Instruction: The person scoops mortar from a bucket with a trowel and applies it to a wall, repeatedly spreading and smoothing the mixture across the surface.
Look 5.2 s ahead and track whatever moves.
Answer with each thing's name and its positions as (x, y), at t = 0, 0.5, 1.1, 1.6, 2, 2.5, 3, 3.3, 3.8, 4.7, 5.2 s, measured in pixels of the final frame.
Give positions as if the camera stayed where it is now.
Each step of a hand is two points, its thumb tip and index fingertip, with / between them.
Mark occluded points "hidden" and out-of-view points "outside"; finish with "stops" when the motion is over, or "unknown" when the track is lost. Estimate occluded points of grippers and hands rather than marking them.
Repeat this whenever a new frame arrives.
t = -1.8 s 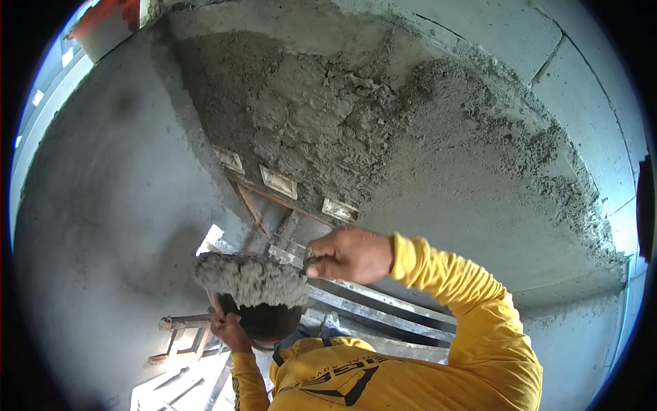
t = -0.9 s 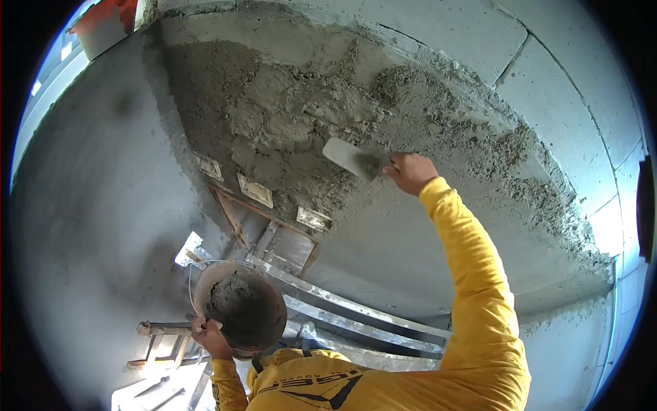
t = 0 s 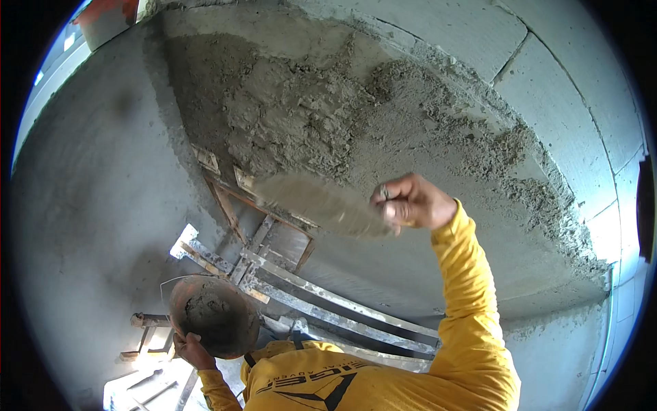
steel trowel with wooden handle: (326, 206) (371, 254) (262, 274) (278, 281) (257, 270) (190, 265) (473, 159) (426, 231) (284, 274) (284, 266) (232, 245)
orange mortar bucket with wire handle: (215, 316) (237, 292) (261, 277) (259, 269) (241, 271) (206, 297) (189, 306) (227, 275) (280, 258) (284, 261) (227, 295)
left hand: (191, 337)/(188, 339) (209, 304)/(205, 297) (233, 276)/(228, 280) (249, 279)/(242, 286) (222, 281)/(215, 290) (183, 304)/(179, 303) (169, 314)/(167, 316) (202, 288)/(198, 291) (257, 262)/(247, 266) (248, 266)/(243, 267) (200, 295)/(195, 296)
right hand: (382, 212)/(379, 219) (393, 283)/(402, 284) (297, 283)/(296, 273) (277, 307)/(283, 306) (278, 289)/(290, 287) (235, 265)/(247, 257) (474, 194)/(464, 195) (438, 272)/(434, 275) (308, 291)/(311, 287) (302, 302)/(309, 300) (298, 261)/(302, 248)

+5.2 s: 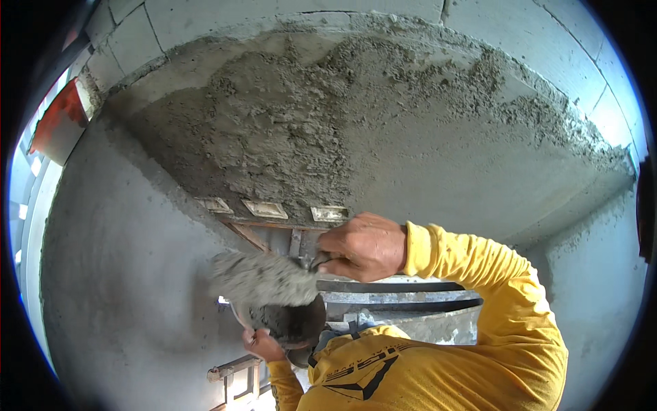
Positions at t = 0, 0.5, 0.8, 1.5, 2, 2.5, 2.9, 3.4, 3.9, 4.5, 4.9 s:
steel trowel with wooden handle: (269, 278) (485, 65) (402, 102) (388, 83) (352, 167) (322, 236) (285, 312) (286, 320) (281, 307) (277, 297) (274, 291)
orange mortar bucket with wire handle: (285, 319) (265, 334) (272, 319) (278, 333) (278, 343) (275, 323) (288, 317) (279, 323) (273, 318) (268, 310) (257, 302)
left hand: (261, 329)/(258, 332) (255, 361)/(249, 357) (257, 345)/(254, 344) (267, 360)/(268, 365) (271, 372)/(267, 369) (264, 347)/(263, 355) (271, 335)/(270, 340) (266, 339)/(265, 347) (264, 333)/(263, 341) (287, 327)/(282, 334) (254, 327)/(253, 336)
right hand: (333, 269)/(332, 255) (506, 102)/(503, 109) (454, 115)/(452, 104) (438, 86)/(440, 76) (346, 174)/(357, 174) (372, 244)/(367, 243) (313, 303)/(302, 296) (320, 324)/(309, 315) (314, 303)/(304, 293) (315, 336)/(319, 336) (300, 302)/(312, 301)

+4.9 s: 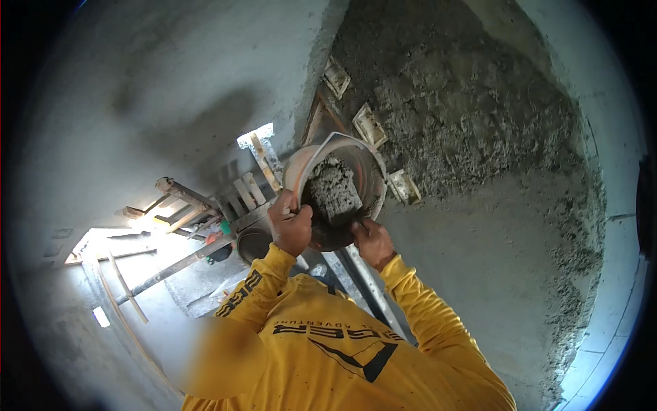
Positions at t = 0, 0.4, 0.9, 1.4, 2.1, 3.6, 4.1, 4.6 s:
steel trowel with wooden handle: (339, 195) (313, 192) (459, 48) (446, 261) (328, 193) (465, 120) (379, 138) (416, 130)
orange mortar bucket with wire handle: (334, 192) (304, 184) (240, 188) (291, 167) (335, 177) (219, 248) (213, 239) (225, 232)
left hand: (301, 206)/(292, 212) (268, 199)/(265, 199) (211, 209)/(208, 203) (252, 179)/(250, 174) (304, 182)/(300, 185) (200, 270)/(201, 273) (187, 259)/(186, 256) (198, 254)/(197, 250)
right hand: (351, 227)/(355, 236) (348, 222)/(358, 211) (465, 95)/(456, 97) (440, 289)/(437, 286) (367, 230)/(363, 214) (464, 137)/(463, 139) (395, 157)/(403, 150) (431, 159)/(438, 151)

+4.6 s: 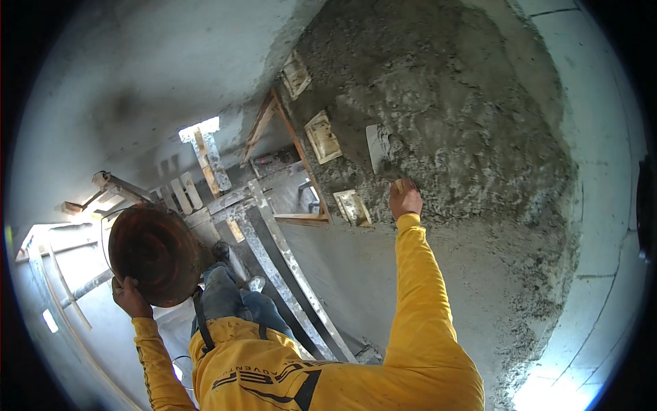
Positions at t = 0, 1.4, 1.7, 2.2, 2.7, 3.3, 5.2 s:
steel trowel with wooden handle: (380, 151) (500, 235) (451, 222) (441, 233) (508, 212) (504, 196) (535, 214)
orange mortar bucket with wire handle: (155, 255) (178, 245) (168, 247) (172, 248) (160, 262) (163, 253) (157, 251)
left hand: (127, 280)/(127, 276) (149, 268)/(147, 262) (139, 272)/(137, 263) (143, 276)/(142, 271) (136, 287)/(137, 287) (137, 280)/(137, 280) (133, 278)/(133, 275)
right hand: (392, 186)/(401, 178) (508, 281)/(516, 273) (471, 266)/(467, 257) (465, 262)/(470, 255) (511, 257)/(517, 248) (520, 247)/(524, 240) (531, 262)/(536, 255)

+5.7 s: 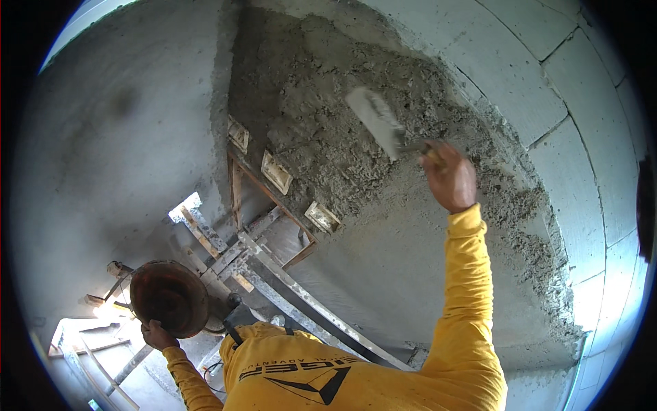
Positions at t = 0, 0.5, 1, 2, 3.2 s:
steel trowel with wooden handle: (377, 123) (320, 132) (311, 236) (330, 280) (338, 310)
orange mortar bucket with wire handle: (169, 299) (193, 279) (154, 330) (111, 345) hidden
left hand: (153, 322)/(153, 322) (178, 303)/(180, 302) (155, 363)/(153, 363) (124, 349)/(187, 341) outside
right hand: (426, 159)/(431, 139) (347, 155)/(353, 163) (315, 239)/(321, 242) (333, 285)/(337, 287) (351, 326)/(352, 331)

